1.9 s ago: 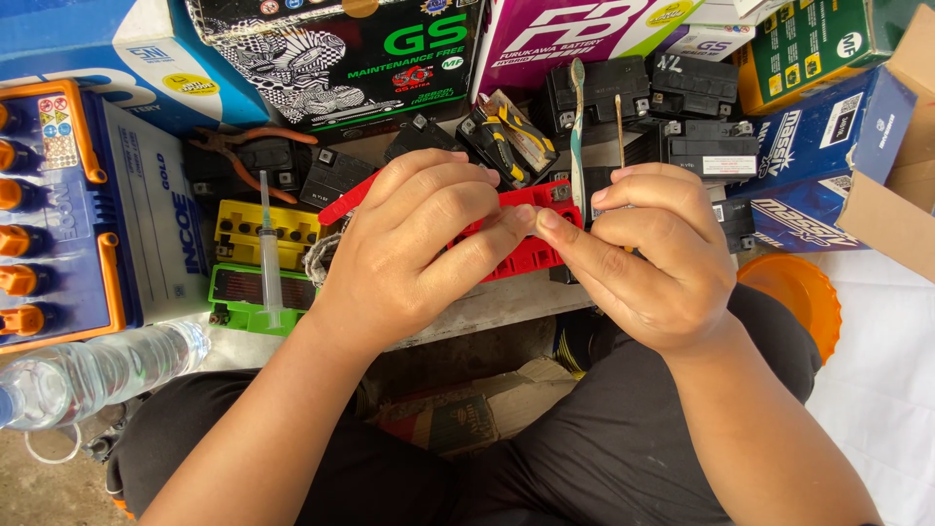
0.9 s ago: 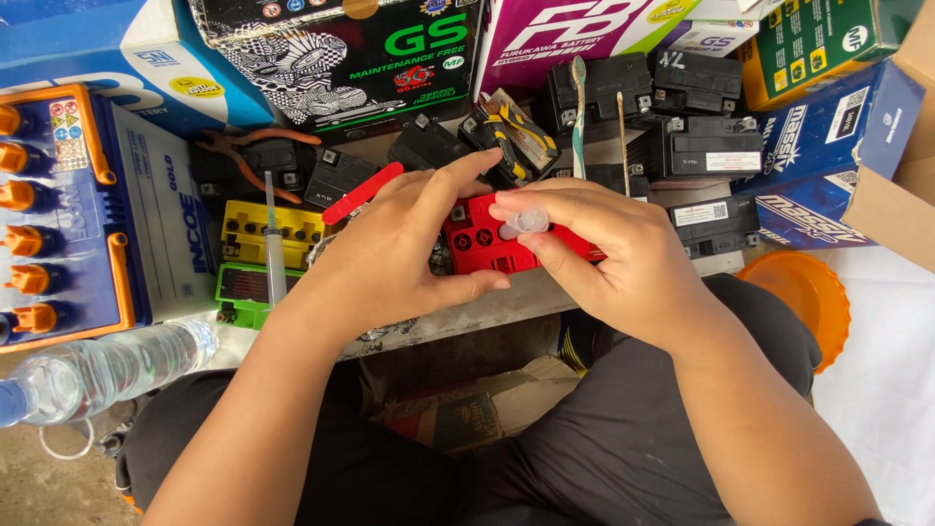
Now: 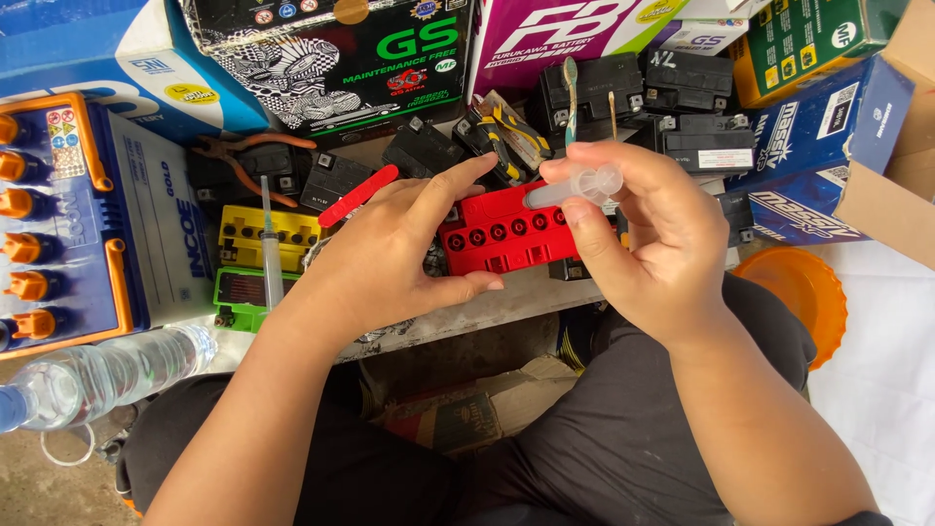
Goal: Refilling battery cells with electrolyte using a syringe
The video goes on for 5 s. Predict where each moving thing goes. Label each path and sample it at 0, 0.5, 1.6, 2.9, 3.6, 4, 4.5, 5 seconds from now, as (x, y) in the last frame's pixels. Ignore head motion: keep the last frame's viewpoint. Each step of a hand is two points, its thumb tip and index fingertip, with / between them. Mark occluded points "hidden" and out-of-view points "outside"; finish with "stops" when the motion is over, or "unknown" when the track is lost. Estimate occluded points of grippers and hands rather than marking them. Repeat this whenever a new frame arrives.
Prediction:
clear plastic syringe without needle: (576, 187) (560, 232) (914, 354) (849, 365) (836, 354) (826, 350) stops
left hand: (494, 294)/(486, 160) (522, 274)/(507, 173) (875, 408)/(905, 407) (813, 369)/(816, 366) (803, 366)/(798, 354) (801, 363)/(795, 352) (803, 363)/(794, 358) (802, 362)/(796, 360)
right hand: (571, 210)/(584, 153) (549, 250)/(580, 210) (840, 375)/(888, 373) (836, 369)/(844, 370) (827, 359)/(825, 360) (810, 357)/(816, 358) (806, 356)/(819, 352) (801, 356)/(814, 350)

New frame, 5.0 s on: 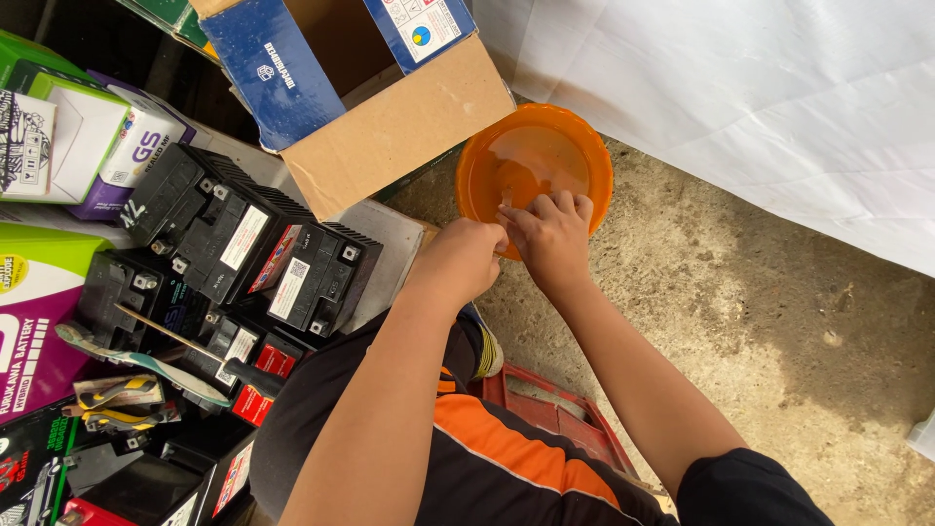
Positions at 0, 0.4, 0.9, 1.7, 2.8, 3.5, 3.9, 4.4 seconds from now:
clear plastic syringe without needle: (505, 212) (506, 209) (507, 212) (489, 188) outside outside outside outside
left hand: (486, 258)/(492, 252) (487, 258)/(493, 255) (496, 280)/(502, 259) (373, 499)/(372, 477) outside outside outside outside
right hand: (513, 222)/(507, 212) (515, 217)/(509, 209) (507, 210)/(505, 206) (489, 205)/(483, 157) outside outside outside outside

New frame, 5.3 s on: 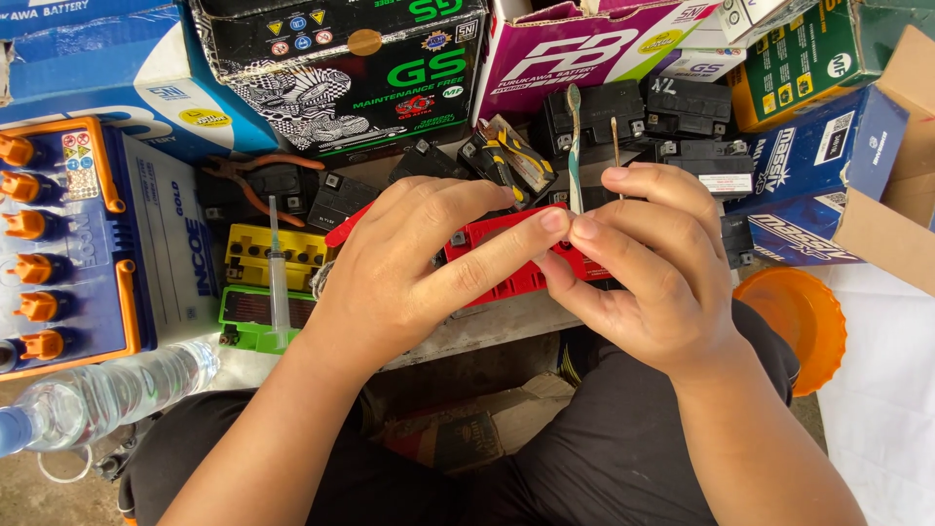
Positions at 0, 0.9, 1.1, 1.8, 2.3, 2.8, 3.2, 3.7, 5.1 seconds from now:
left hand: (520, 262)/(558, 223) (527, 259)/(562, 217) (527, 259)/(560, 218) (523, 260)/(556, 218) (523, 261)/(550, 219) (522, 258)/(546, 220) stops
right hand: (549, 225)/(583, 227) (555, 221)/(577, 228) (553, 221)/(573, 229) (555, 224)/(568, 234) (555, 235)/(565, 237) (554, 227)/(561, 236) (551, 228)/(557, 237) (550, 229)/(556, 241) (543, 227)/(552, 228)

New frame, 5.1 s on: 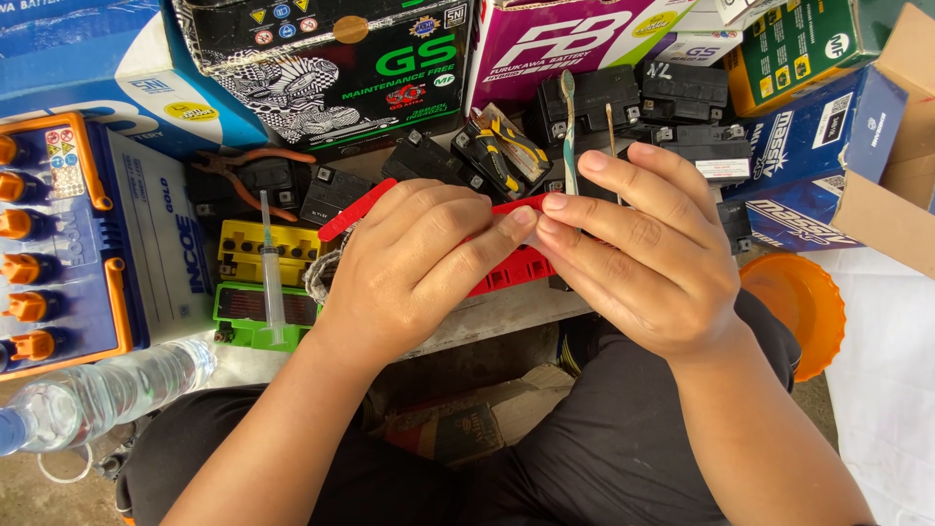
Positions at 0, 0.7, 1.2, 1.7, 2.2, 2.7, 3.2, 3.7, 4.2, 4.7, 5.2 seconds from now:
clear plastic syringe without needle: (530, 229) (529, 229) (530, 230) (526, 233) (522, 239) (521, 247) (593, 180) (621, 167) (631, 180) (842, 245) (864, 387)
red-topped motorcycle battery: (504, 248) (504, 248) (504, 248) (504, 248) (504, 248) (504, 250) (504, 252) (511, 259) (506, 254) (505, 212) (505, 212)
left hand: (508, 245)/(525, 215) (511, 244)/(523, 215) (517, 249)/(525, 218) (516, 251)/(520, 224) (509, 294)/(487, 165) (497, 317)/(490, 177) (496, 307)/(492, 182) (500, 307)/(506, 197) (500, 319)/(496, 186) (620, 434)/(592, 368) (788, 514)/(775, 439)
right hand: (532, 222)/(540, 222) (537, 218)/(546, 221) (538, 225)/(542, 225) (533, 224)/(539, 227) (524, 259)/(513, 208) (520, 272)/(532, 225) (591, 184)/(630, 134) (615, 173)/(650, 123) (631, 189)/(653, 125) (803, 246)/(874, 251) (836, 386)/(893, 381)

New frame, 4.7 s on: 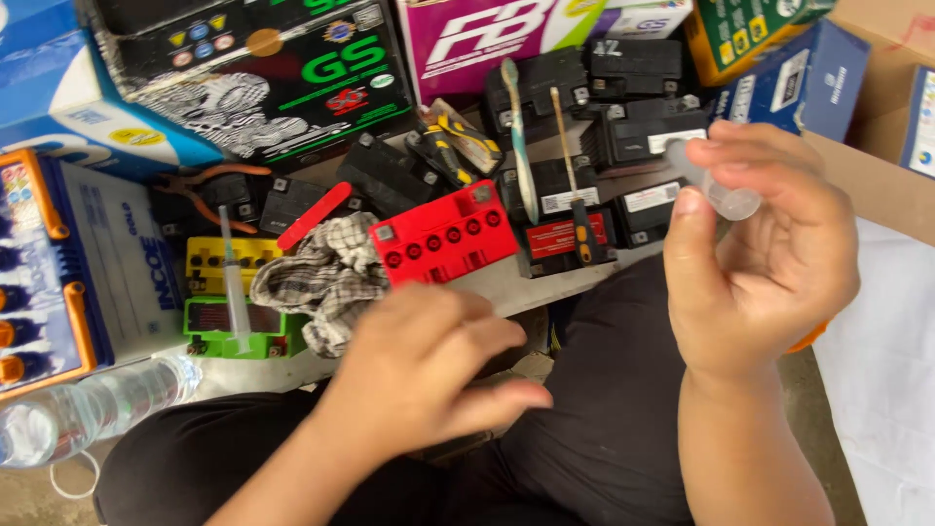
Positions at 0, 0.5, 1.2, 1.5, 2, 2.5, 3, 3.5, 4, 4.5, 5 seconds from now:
clear plastic syringe without needle: (713, 181) (808, 331) (787, 343) (774, 341) (762, 340) (767, 343) (759, 341) (767, 332) stops
left hand: (548, 391)/(510, 329) (735, 459)/(715, 387) (739, 352)/(743, 345) (721, 350)/(747, 342) (721, 348)/(737, 344) (720, 352)/(735, 342) (710, 347)/(725, 343) (704, 345)/(717, 342) (703, 348)/(720, 341) (713, 349)/(724, 344) (718, 358)/(726, 348)
right hand: (686, 189)/(733, 181) (785, 335)/(833, 321) (780, 341)/(788, 339) (773, 340)/(782, 338) (770, 340)/(779, 339) (767, 342)/(785, 334) (760, 339)/(777, 335) (766, 340)/(775, 337) (773, 342)/(772, 341) (769, 342)/(767, 336) (762, 337)/(764, 335)

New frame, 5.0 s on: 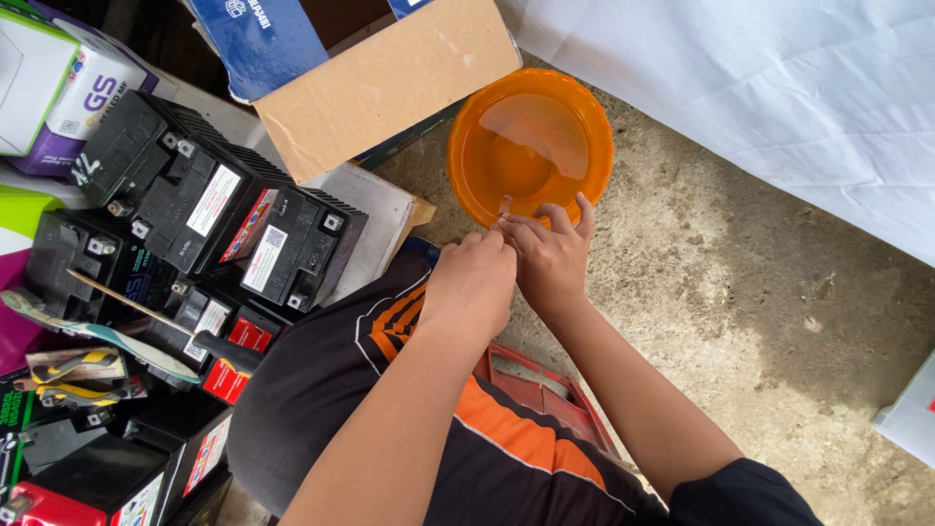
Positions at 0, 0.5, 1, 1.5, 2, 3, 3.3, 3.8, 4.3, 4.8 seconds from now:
clear plastic syringe without needle: (503, 215) (500, 214) (502, 214) (439, 176) outside outside outside outside outside outside
left hand: (493, 284)/(497, 263) (491, 296)/(494, 272) (498, 319)/(496, 249) (352, 484)/(324, 443) outside outside outside outside outside outside
right hand: (507, 225)/(504, 225) (505, 225)/(503, 223) (501, 215)/(499, 211) (423, 201)/(421, 156) outside outside outside outside outside outside

